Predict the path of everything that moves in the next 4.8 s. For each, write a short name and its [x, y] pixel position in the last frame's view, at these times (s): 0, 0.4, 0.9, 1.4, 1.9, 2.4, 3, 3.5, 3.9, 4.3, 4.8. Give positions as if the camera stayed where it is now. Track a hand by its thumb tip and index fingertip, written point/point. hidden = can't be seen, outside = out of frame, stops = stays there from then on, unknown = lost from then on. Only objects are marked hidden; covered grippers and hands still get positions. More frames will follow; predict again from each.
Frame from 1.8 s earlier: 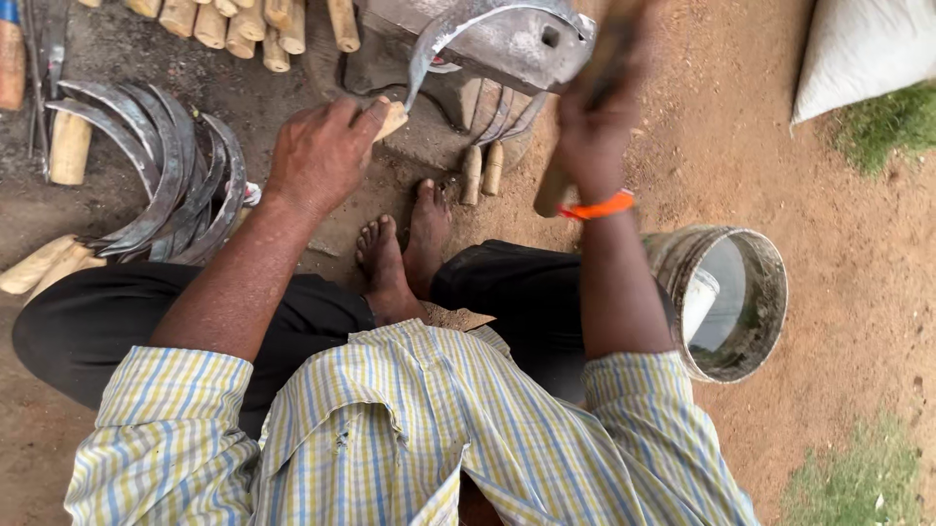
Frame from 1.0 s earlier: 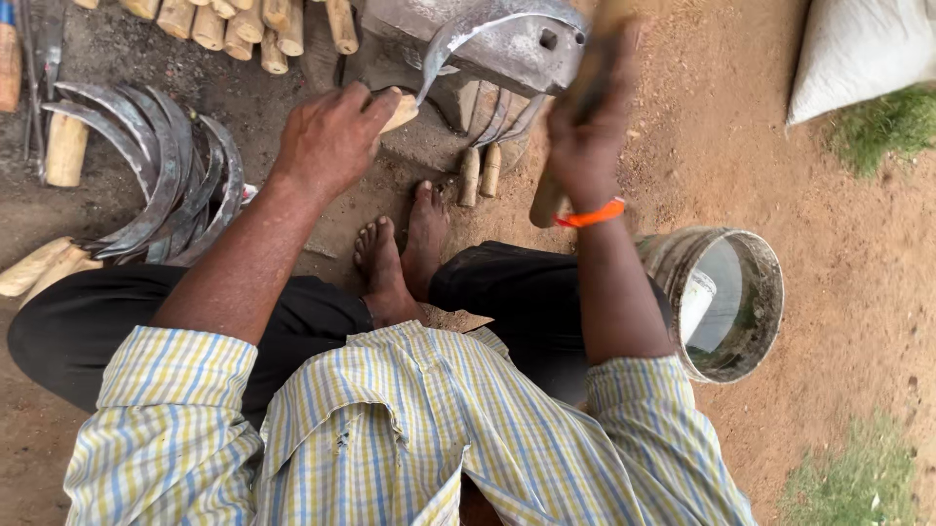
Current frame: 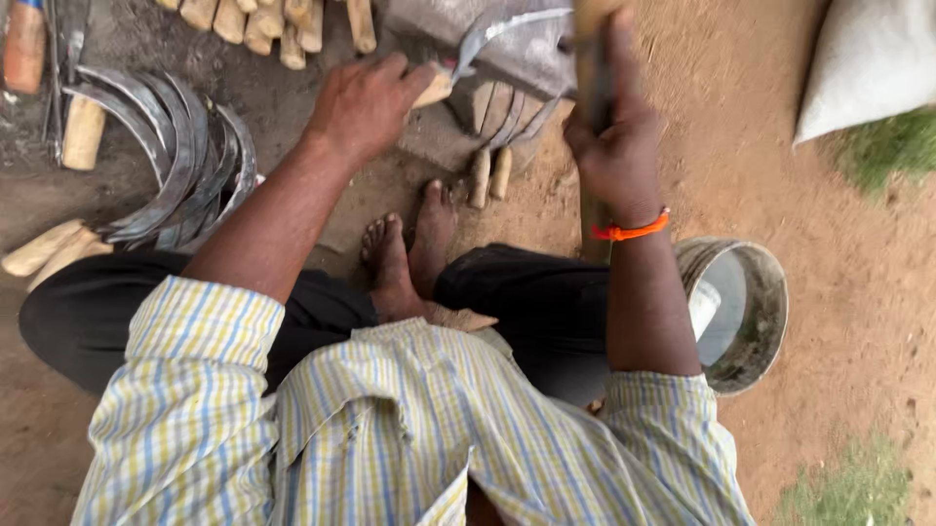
curved sickle with wooden handle: [477, 32] [481, 30] [485, 25] [448, 36] [389, 50] [366, 55] [448, 32] [465, 26] [468, 24] [463, 53] [457, 74]
hammer with wooden handle: [592, 80] [601, 81] [614, 68] [565, 88] [601, 69] [573, 88] [597, 105] [566, 73] [556, 87] [562, 77] [580, 76]
left hand: [391, 93]/[426, 67] [393, 84]/[431, 55] [401, 75]/[434, 52] [364, 112]/[391, 79] [330, 151]/[343, 112] [310, 165]/[320, 118] [428, 86]/[428, 77] [448, 85]/[446, 79] [453, 82]/[448, 80] [439, 111]/[436, 109] [427, 134]/[425, 135]
right hand: [571, 122]/[613, 22] [573, 114]/[622, 26] [582, 97]/[645, 23] [564, 120]/[587, 27] [580, 100]/[621, 12] [570, 128]/[586, 38] [584, 147]/[619, 64] [559, 105]/[588, 10] [555, 115]/[590, 14] [552, 116]/[570, 21] [557, 111]/[605, 24]

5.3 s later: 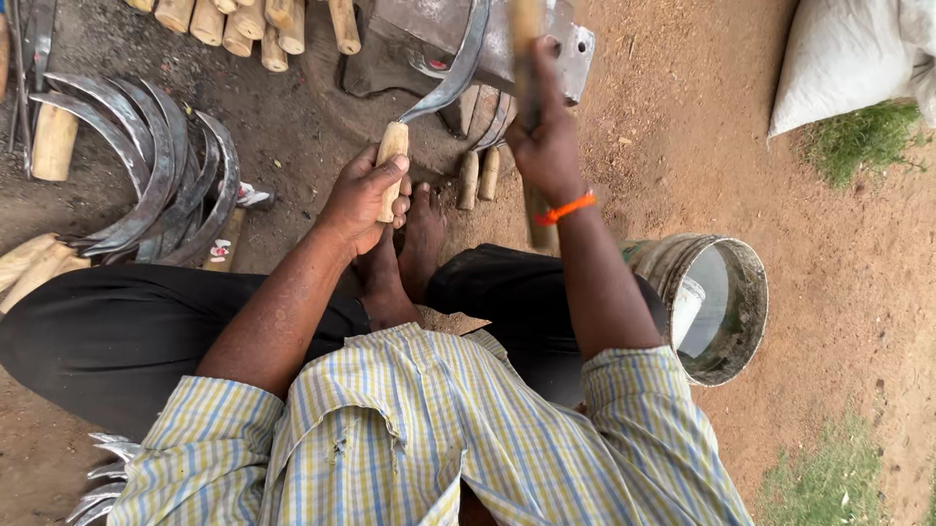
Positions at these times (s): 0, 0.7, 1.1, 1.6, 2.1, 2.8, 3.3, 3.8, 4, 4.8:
curved sickle with wooden handle: [442, 96] [438, 124] [440, 146] [444, 159] [443, 139] [442, 67] [430, 119] [434, 116] [436, 110] [420, 112]
hammer with wooden handle: [528, 91] [533, 87] [552, 74] [535, 84] [565, 74] [531, 138] [615, 114] [602, 83] [532, 102] [554, 96]
left hand: [404, 160]/[406, 158] [379, 186]/[392, 177] [367, 199]/[384, 192] [361, 215]/[380, 211] [381, 196]/[392, 188] [416, 169]/[398, 114] [387, 190]/[398, 170] [390, 188]/[395, 172] [389, 183]/[394, 170] [383, 205]/[368, 166]
right hand: [529, 124]/[561, 35] [540, 119]/[578, 30] [533, 113]/[566, 25] [535, 105]/[560, 7] [553, 108]/[581, 14] [520, 175]/[548, 102] [602, 153]/[660, 62] [572, 108]/[634, 32] [554, 122]/[554, 28] [539, 128]/[566, 42]

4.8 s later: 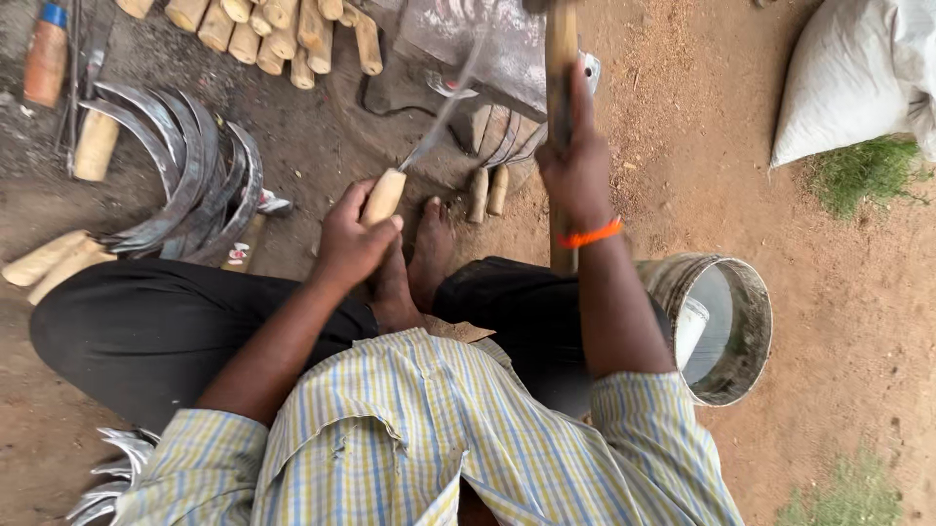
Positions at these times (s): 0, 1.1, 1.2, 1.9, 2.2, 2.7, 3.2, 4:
curved sickle with wooden handle: [436, 129] [349, 103] [348, 101] [388, 109] [392, 103] [437, 79] [434, 92] [435, 70]
hammer with wooden handle: [562, 117] [597, 140] [572, 115] [588, 126] [576, 126] [537, 133] [537, 151] [534, 150]
left hand: [397, 215]/[384, 178] [308, 213]/[318, 167] [310, 212]/[319, 165] [322, 206]/[346, 165] [323, 188]/[353, 150] [353, 145]/[391, 115] [430, 195]/[416, 143] [428, 160]/[400, 133]
right hand: [547, 147]/[574, 67] [576, 158]/[641, 94] [550, 136]/[590, 63] [570, 150]/[624, 77] [557, 159]/[592, 79] [527, 163]/[546, 80] [523, 185]/[555, 117] [519, 181]/[550, 113]

